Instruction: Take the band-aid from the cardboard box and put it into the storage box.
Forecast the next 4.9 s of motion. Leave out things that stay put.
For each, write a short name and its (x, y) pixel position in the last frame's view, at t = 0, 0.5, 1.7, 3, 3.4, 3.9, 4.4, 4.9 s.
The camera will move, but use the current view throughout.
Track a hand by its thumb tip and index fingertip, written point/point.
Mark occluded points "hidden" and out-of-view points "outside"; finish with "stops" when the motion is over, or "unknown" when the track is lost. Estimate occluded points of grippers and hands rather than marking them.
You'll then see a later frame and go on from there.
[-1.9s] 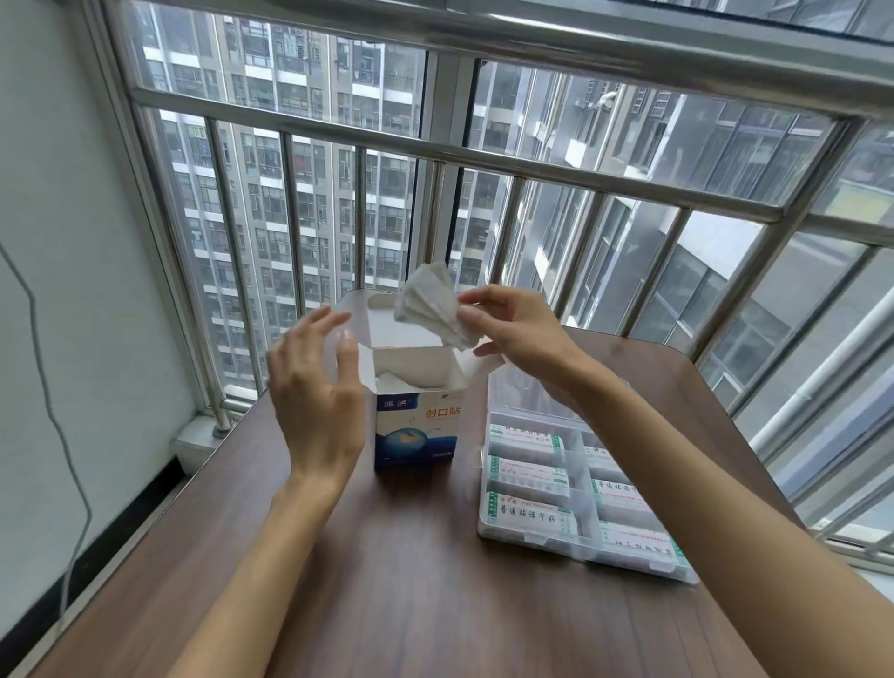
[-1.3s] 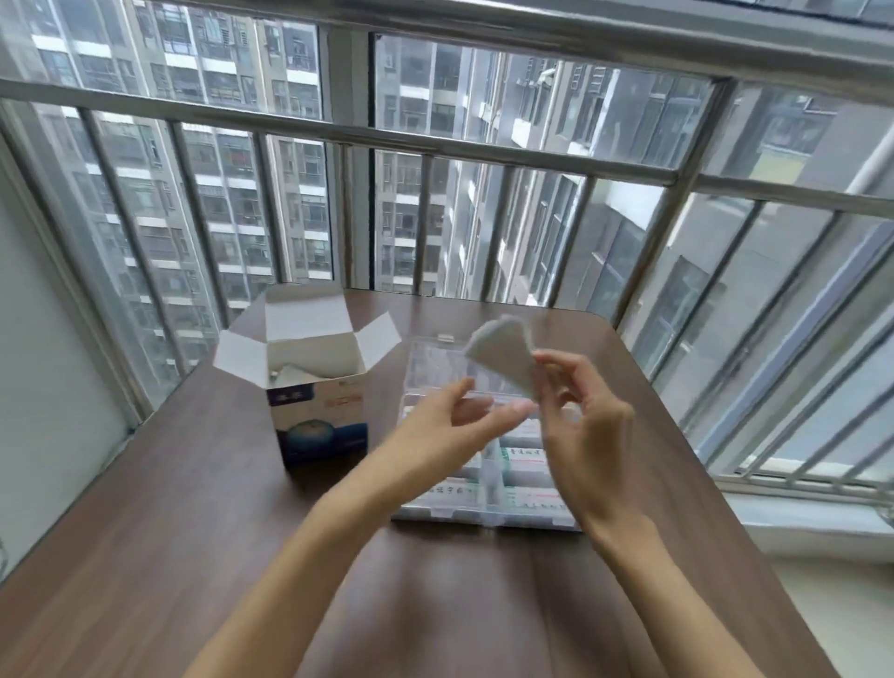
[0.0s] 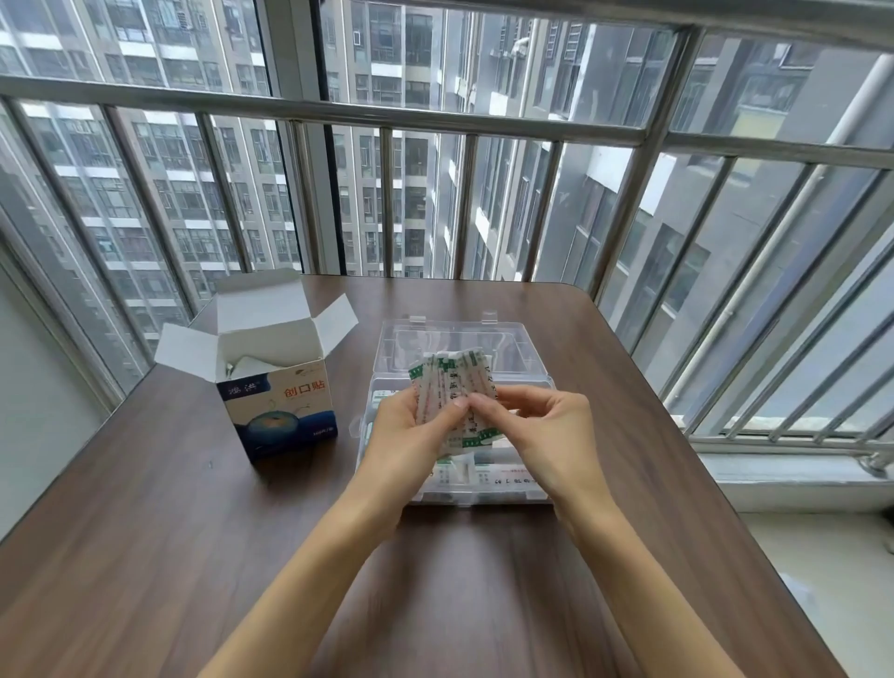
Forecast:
bunch of wrapped band-aids: (454, 391) (418, 386) (435, 390) (475, 385) (468, 377) (442, 367) (464, 422) (480, 440)
green and white wrapped band-aid: hidden hidden hidden hidden (509, 381) (540, 442) (530, 462) (530, 471)
left hand: (466, 397)/(479, 386) (439, 384)/(450, 370) (461, 401)/(462, 377) (474, 388)/(499, 381) (479, 379)/(491, 372) (445, 377)/(458, 398) (491, 453)/(490, 441) (493, 452)/(492, 451)
right hand: (469, 393)/(475, 387) (524, 450)/(523, 449) (479, 375)/(489, 376) (497, 378)/(496, 371) (506, 374)/(510, 365) (541, 437)/(519, 416) (519, 458)/(515, 449) (538, 451)/(531, 445)

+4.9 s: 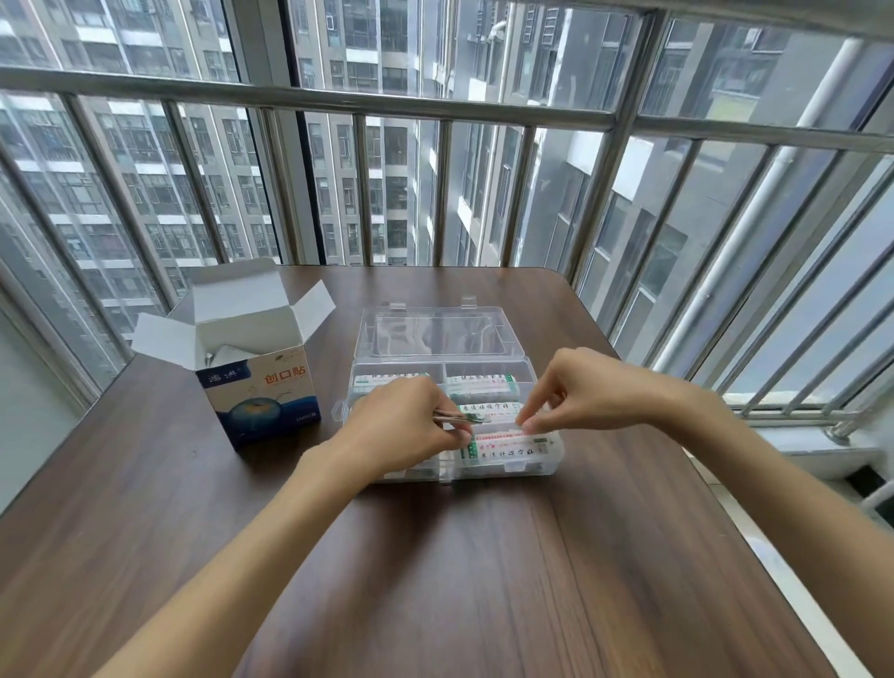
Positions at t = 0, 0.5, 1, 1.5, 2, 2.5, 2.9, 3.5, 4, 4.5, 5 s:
bunch of wrapped band-aids: (458, 418) (469, 416) (465, 422) (441, 380) (435, 344) (434, 357) (437, 363) (468, 360) (465, 368) (469, 351) (496, 385)
left hand: (471, 429)/(471, 428) (487, 432)/(469, 429) (490, 440)/(476, 434) (480, 387)/(476, 398) (444, 327)/(479, 313) (427, 345)/(450, 356) (443, 360)/(468, 354) (468, 356)/(470, 349) (458, 361)/(467, 358) (459, 331)/(468, 333) (474, 383)/(481, 368)
right hand: (514, 426)/(508, 421) (525, 435)/(538, 428) (542, 426)/(554, 433) (522, 422)/(560, 440) (436, 361)/(437, 374) (494, 329)/(484, 345) (461, 372)/(431, 342) (491, 352)/(488, 349) (475, 371)/(482, 354) (474, 342)/(469, 325) (504, 391)/(496, 376)

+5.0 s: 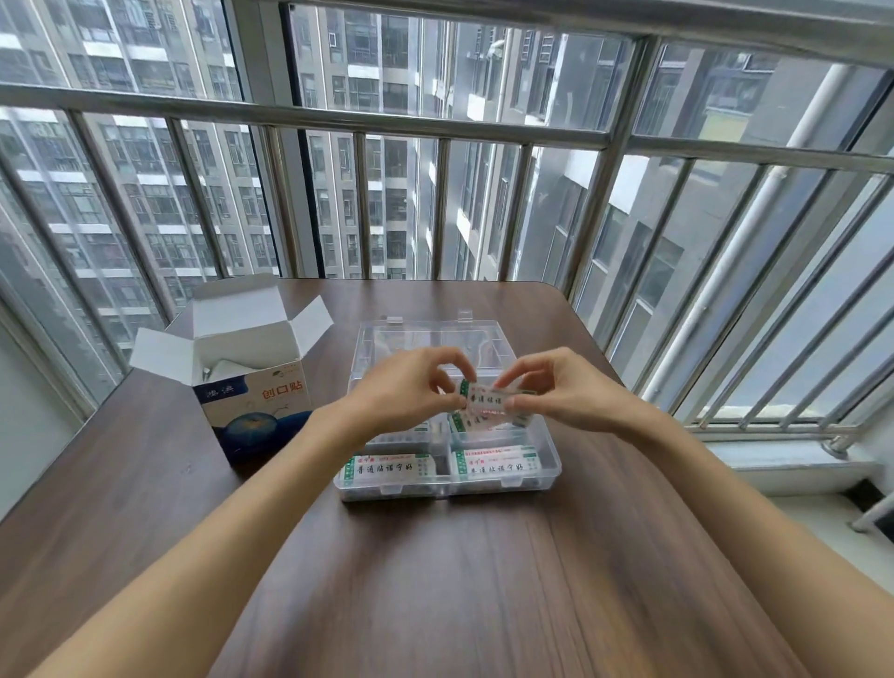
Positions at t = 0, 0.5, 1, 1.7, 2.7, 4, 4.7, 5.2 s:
bunch of wrapped band-aids: (492, 401) (481, 424) (490, 425) stops
bunch of wrapped band-aids: hidden hidden hidden hidden hidden (230, 357) (274, 311) (422, 335)
left hand: (471, 398)/(477, 383) (483, 408)/(473, 399) (478, 416)/(465, 409) (475, 405)/(470, 401) (199, 377)/(146, 355) (182, 349)/(195, 334) (54, 306)/(97, 322) (421, 329)/(453, 340)
right hand: (500, 406)/(493, 392) (482, 416)/(485, 408) (509, 416)/(531, 417) (507, 411)/(532, 420) (275, 385)/(276, 382) (228, 366)/(243, 357) (283, 288)/(278, 306) (414, 320)/(407, 331)

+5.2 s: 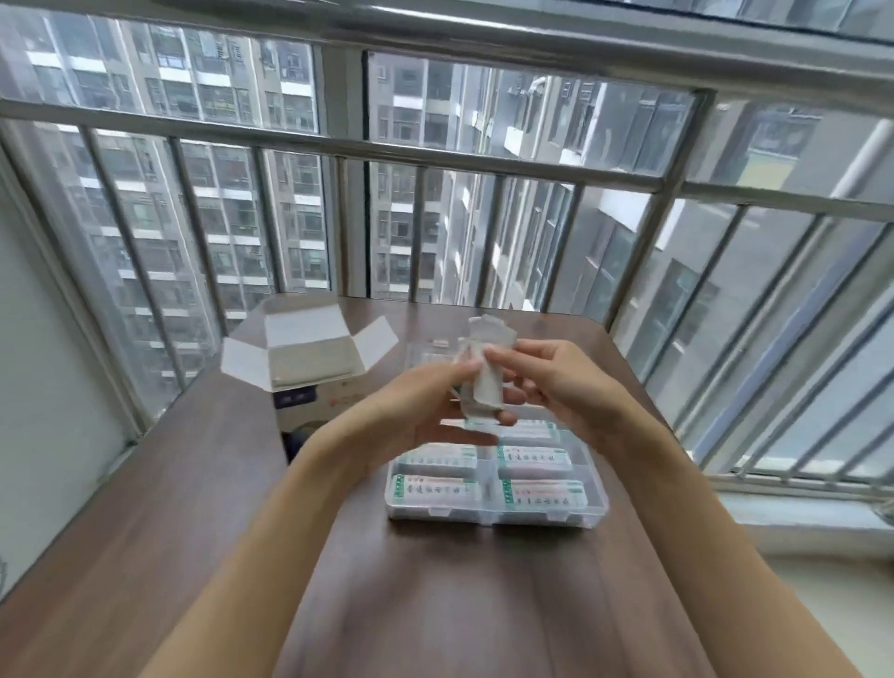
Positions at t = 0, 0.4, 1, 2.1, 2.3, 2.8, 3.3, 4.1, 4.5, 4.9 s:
bunch of wrapped band-aids: (485, 363) (491, 359) (479, 367) (462, 359) (468, 363) (482, 364) (481, 367) (461, 362) (482, 371) (476, 373)
green and white wrapped band-aid: hidden hidden (506, 362) (519, 418) (519, 420) (525, 425) (525, 425) hidden hidden hidden
green and white wrapped band-aid: hidden hidden hidden hidden hidden hidden (504, 367) (525, 420) stops
left hand: (485, 358)/(514, 371) (509, 365)/(522, 353) (493, 385)/(509, 369) (467, 381)/(477, 364) (473, 382)/(485, 369) (479, 382)/(502, 372) (493, 379)/(506, 367) (460, 369)/(466, 361) (471, 372)/(492, 371) (490, 376)/(503, 370)
right hand: (480, 349)/(469, 359) (492, 346)/(497, 341) (511, 355)/(501, 343) (513, 425)/(507, 417) (508, 424)/(503, 418) (501, 353)/(501, 349) (507, 371)/(494, 361) (528, 416)/(510, 412) (513, 349)/(514, 348) (503, 360)/(500, 362)

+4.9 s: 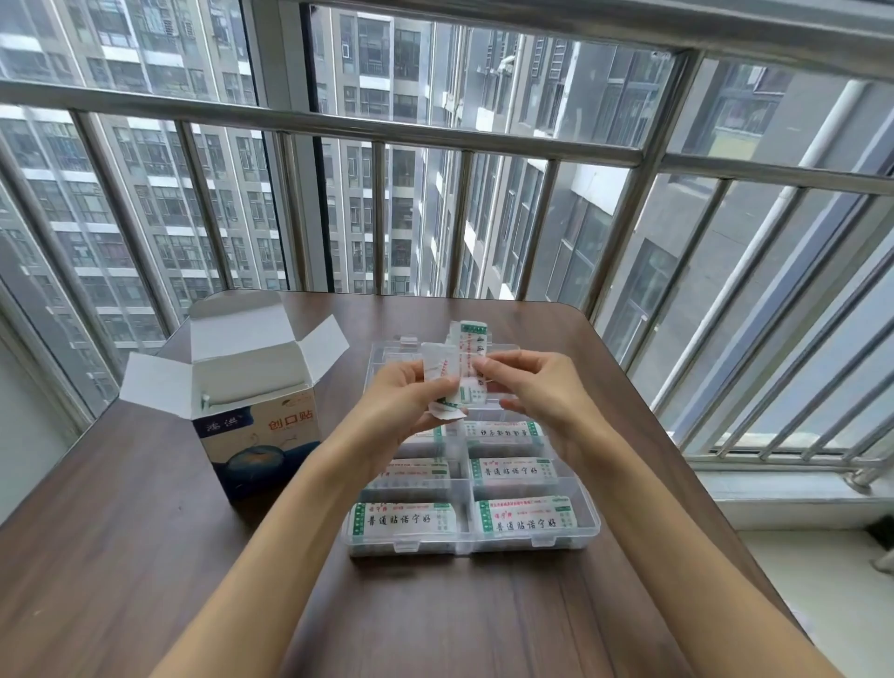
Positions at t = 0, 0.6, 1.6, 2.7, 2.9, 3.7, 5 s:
bunch of wrapped band-aids: (443, 377) (438, 369) (454, 376) (423, 364) (419, 359) (480, 390) (504, 432)
green and white wrapped band-aid: (474, 361) (501, 430) (503, 428) (503, 428) hidden hidden hidden
green and white wrapped band-aid: hidden hidden (504, 359) (496, 400) (499, 419) (504, 430) hidden
left hand: (459, 380)/(474, 373) (441, 377)/(456, 373) (451, 379)/(469, 372) (421, 358)/(445, 342) (414, 353)/(435, 342) (463, 389)/(486, 385) (492, 419)/(483, 412)
right hand: (473, 362)/(471, 363) (492, 427)/(493, 426) (510, 351)/(502, 343) (516, 388)/(509, 372) (509, 411)/(508, 396) (495, 389)/(476, 338) (506, 426)/(504, 422)

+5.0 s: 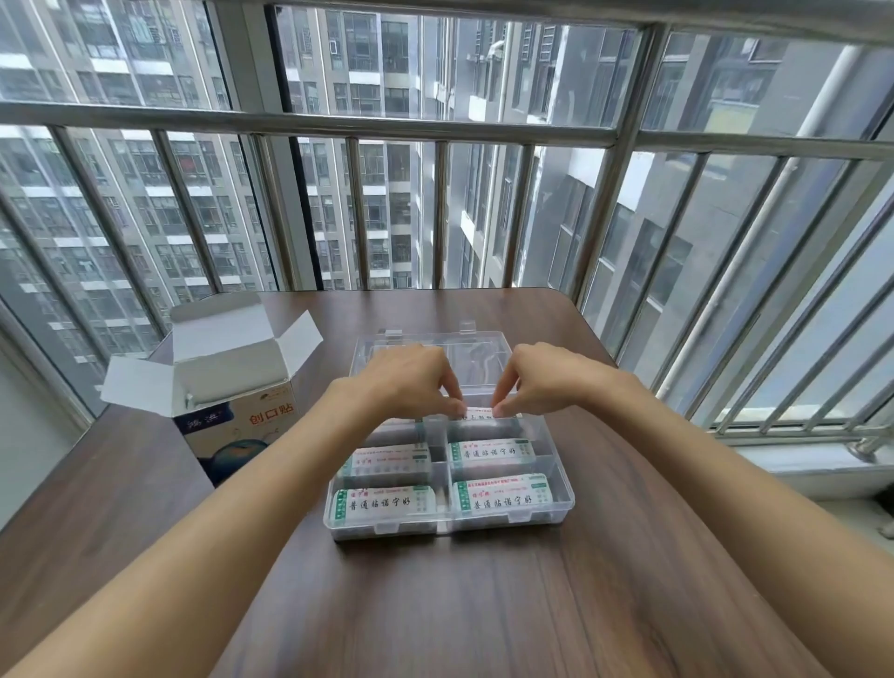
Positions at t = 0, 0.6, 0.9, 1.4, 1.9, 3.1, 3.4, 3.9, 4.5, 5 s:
blue and white cardboard band-aid box: (235, 403) (235, 403) (235, 403) (235, 403) (205, 401) (231, 412) stops
bunch of wrapped band-aids: (479, 415) (483, 416) (486, 417) (464, 423) (434, 431) (434, 431) hidden hidden hidden hidden
bunch of wrapped band-aids: hidden hidden hidden hidden (218, 433) (259, 371) (335, 415) (438, 409) (419, 405) (437, 414)
left hand: (472, 404)/(465, 397) (473, 407)/(460, 402) (475, 406)/(463, 403) (177, 370)/(176, 344) (163, 394)/(156, 344) (157, 349)/(178, 331) (321, 435)/(360, 384) (417, 388)/(420, 399) (385, 378)/(431, 391) (435, 422)/(455, 404)
right hand: (487, 410)/(485, 407) (504, 411)/(530, 418) (501, 403)/(527, 398) (296, 345)/(283, 318) (263, 439)/(265, 434) (276, 358)/(275, 352) (355, 399)/(353, 391) (445, 424)/(431, 412) (453, 401)/(435, 388) (454, 402)/(431, 391)

